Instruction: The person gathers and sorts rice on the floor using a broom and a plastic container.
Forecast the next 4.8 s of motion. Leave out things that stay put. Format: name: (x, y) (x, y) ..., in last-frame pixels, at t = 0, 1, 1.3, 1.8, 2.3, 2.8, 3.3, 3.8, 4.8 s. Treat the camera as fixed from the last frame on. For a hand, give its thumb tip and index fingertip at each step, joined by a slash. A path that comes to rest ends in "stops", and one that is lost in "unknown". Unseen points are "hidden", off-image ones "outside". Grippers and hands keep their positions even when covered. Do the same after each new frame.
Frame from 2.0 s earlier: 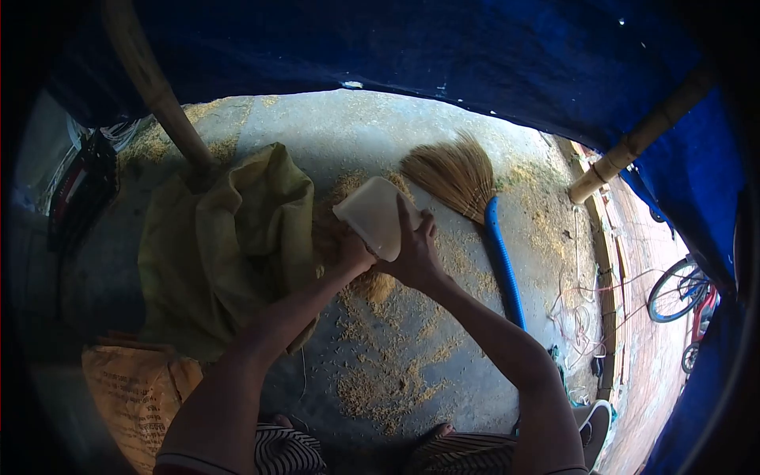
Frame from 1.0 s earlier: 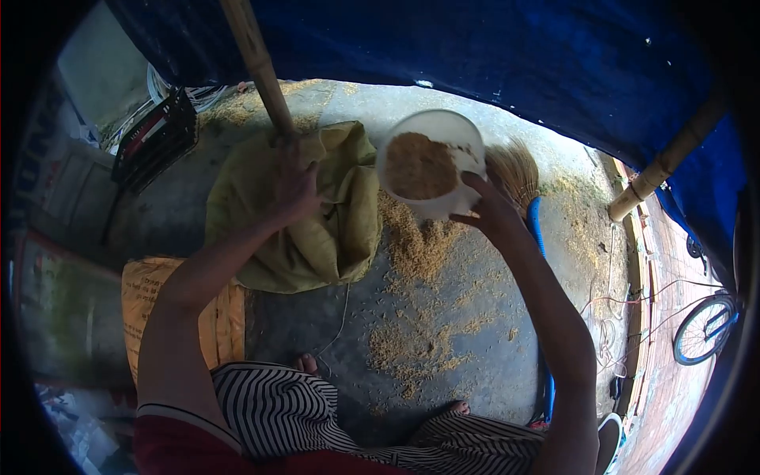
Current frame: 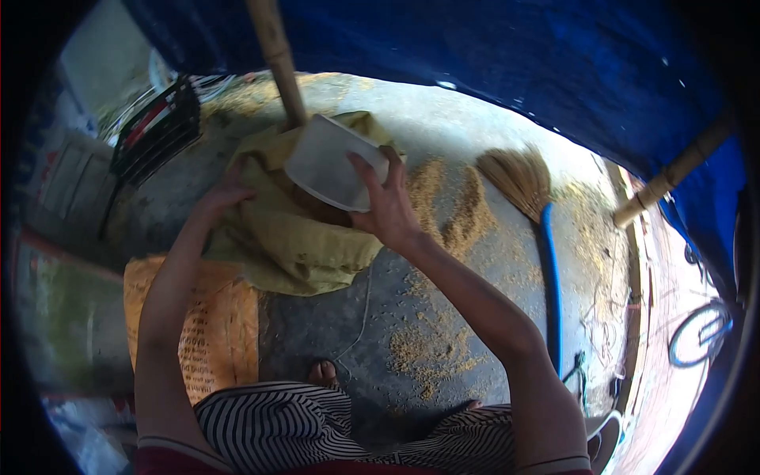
white plastic container: (335, 164) (497, 169) (481, 193) (431, 165) (510, 191) (481, 222) (496, 225) (483, 180) (452, 164)
green woven sack: (297, 216) (316, 184) (304, 191) (302, 192) (313, 188) (313, 188) (313, 188) (313, 188) (302, 202)
pile of rice grains: (449, 220) (449, 220) (444, 222) (440, 237) (449, 243) (440, 263) (429, 269) stops
left hand: (253, 193)/(242, 154) (401, 208)/(405, 182) (364, 210)/(367, 173) (364, 213)/(368, 176) (405, 245)/(415, 201) (439, 266)/(430, 228) (461, 215)/(457, 197) (408, 237)/(414, 203) (349, 227)/(351, 200)
right hand: (355, 211)/(363, 149) (494, 194)/(499, 160) (488, 228)/(492, 184) (438, 191)/(422, 161) (513, 229)/(523, 185) (481, 259)/(488, 214) (517, 232)/(528, 226) (487, 210)/(508, 172) (480, 183)/(504, 166)

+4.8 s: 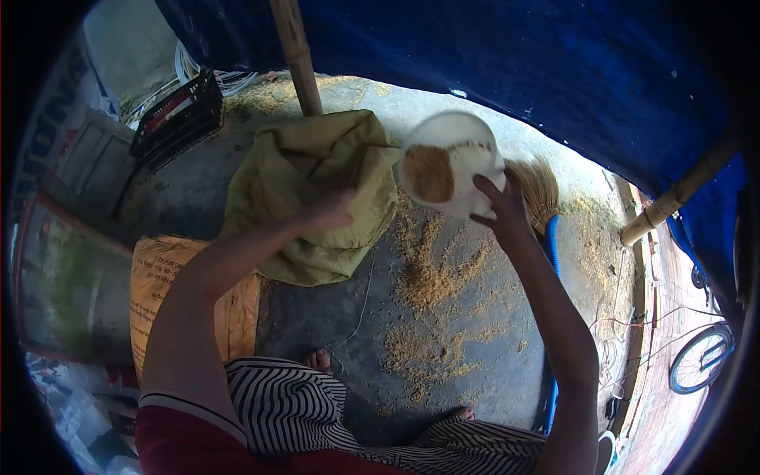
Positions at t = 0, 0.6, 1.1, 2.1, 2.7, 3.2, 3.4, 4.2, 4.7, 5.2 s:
white plastic container: (451, 164) (334, 159) (498, 158) (463, 256) (479, 258) (485, 255) (493, 200) (421, 133) (453, 173) (441, 241)
green woven sack: (311, 196) (294, 203) (328, 189) (342, 188) (342, 188) (342, 188) (327, 196) (320, 193) (327, 190) (334, 194)
pile of rice grains: (430, 271) (430, 271) (430, 271) (425, 296) (430, 291) (426, 292) (426, 292) (426, 292) (426, 292) (424, 300)
left hand: (353, 222)/(357, 196) (336, 248)/(371, 222) (384, 231)/(405, 200) (395, 244)/(414, 219) (426, 302)/(428, 262) (461, 267)/(465, 243) (395, 209)/(400, 178) (350, 217)/(364, 191) (298, 137)/(309, 104) (332, 154)/(348, 122)
right hand: (476, 181)/(504, 169) (354, 207)/(351, 150) (490, 192)/(518, 153) (475, 287)/(464, 255) (476, 292)/(489, 249) (497, 259)/(521, 249) (508, 210)/(535, 199) (419, 178)/(445, 131) (448, 200)/(447, 164) (454, 276)/(434, 252)

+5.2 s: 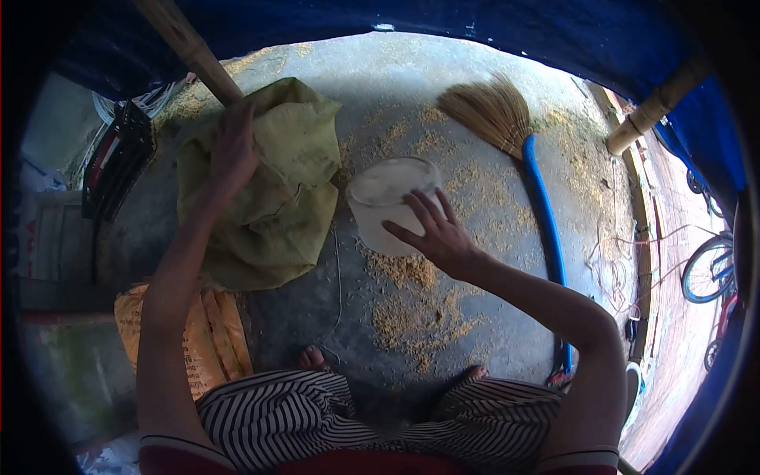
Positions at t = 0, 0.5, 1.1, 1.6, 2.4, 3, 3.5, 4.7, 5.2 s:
white plastic container: (394, 204) (480, 197) (453, 225) (468, 254) (411, 108) (269, 102) (552, 270) (607, 254) (607, 254)
green woven sack: (261, 188) (271, 186) (271, 186) (271, 186) (242, 201) (233, 206) (286, 192) (281, 183) (249, 192)
straw broom with blue handle: (530, 159) (530, 159) (530, 159) (530, 159) (530, 159) (530, 159) (530, 159) (534, 167) (483, 138)
pile of rice grains: (401, 266) (407, 252) (420, 269) (422, 277) (414, 274) stops
left hand: (244, 145)/(248, 105) (391, 254)/(386, 213) (417, 281)/(417, 237) (412, 299)/(412, 254) (267, 152)/(246, 123) (285, 207)/(300, 178) (368, 201)/(390, 154) (348, 192)/(358, 152) (232, 110)/(220, 104)
right hand: (422, 240)/(387, 221) (477, 236)/(476, 189) (460, 264)/(462, 215) (466, 292)/(488, 237) (469, 114)/(480, 109) (303, 159)/(292, 87) (586, 286)/(570, 280) (554, 244)/(561, 243) (529, 201)/(530, 184)

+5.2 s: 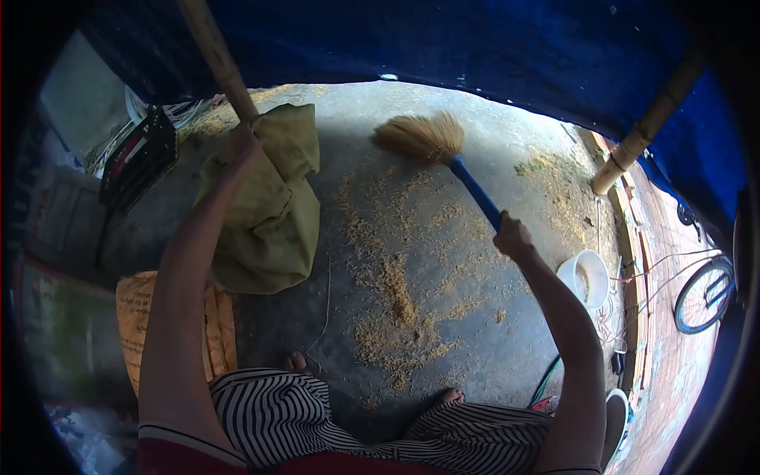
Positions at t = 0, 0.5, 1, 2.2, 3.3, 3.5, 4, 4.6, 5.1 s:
green woven sack: (261, 204) (256, 207) (255, 208) (281, 198) (263, 202) (262, 205) (264, 203) stops
straw broom with blue handle: (467, 178) (487, 215) (427, 214) (497, 267) (473, 324) (488, 298) (500, 358) (480, 316) (468, 260)
pile of rice grains: (398, 294) (389, 294) (390, 286) (401, 285) (403, 328) (408, 301) (408, 301) (430, 249) (438, 267)
left hand: (257, 133)/(248, 126) (243, 130)/(238, 125) (244, 137)/(237, 129) (352, 192)/(359, 159) (278, 226)/(283, 205) (290, 224)/(298, 202) (296, 225)/(303, 206) (301, 228)/(310, 208) (308, 227)/(314, 206)
right hand: (502, 231)/(504, 216) (570, 292)/(566, 259) (511, 261)/(496, 235) (520, 369)/(528, 347) (542, 384)/(536, 376) (559, 374)/(549, 364) (590, 382)/(585, 368) (569, 365)/(563, 354) (542, 336)/(533, 329)

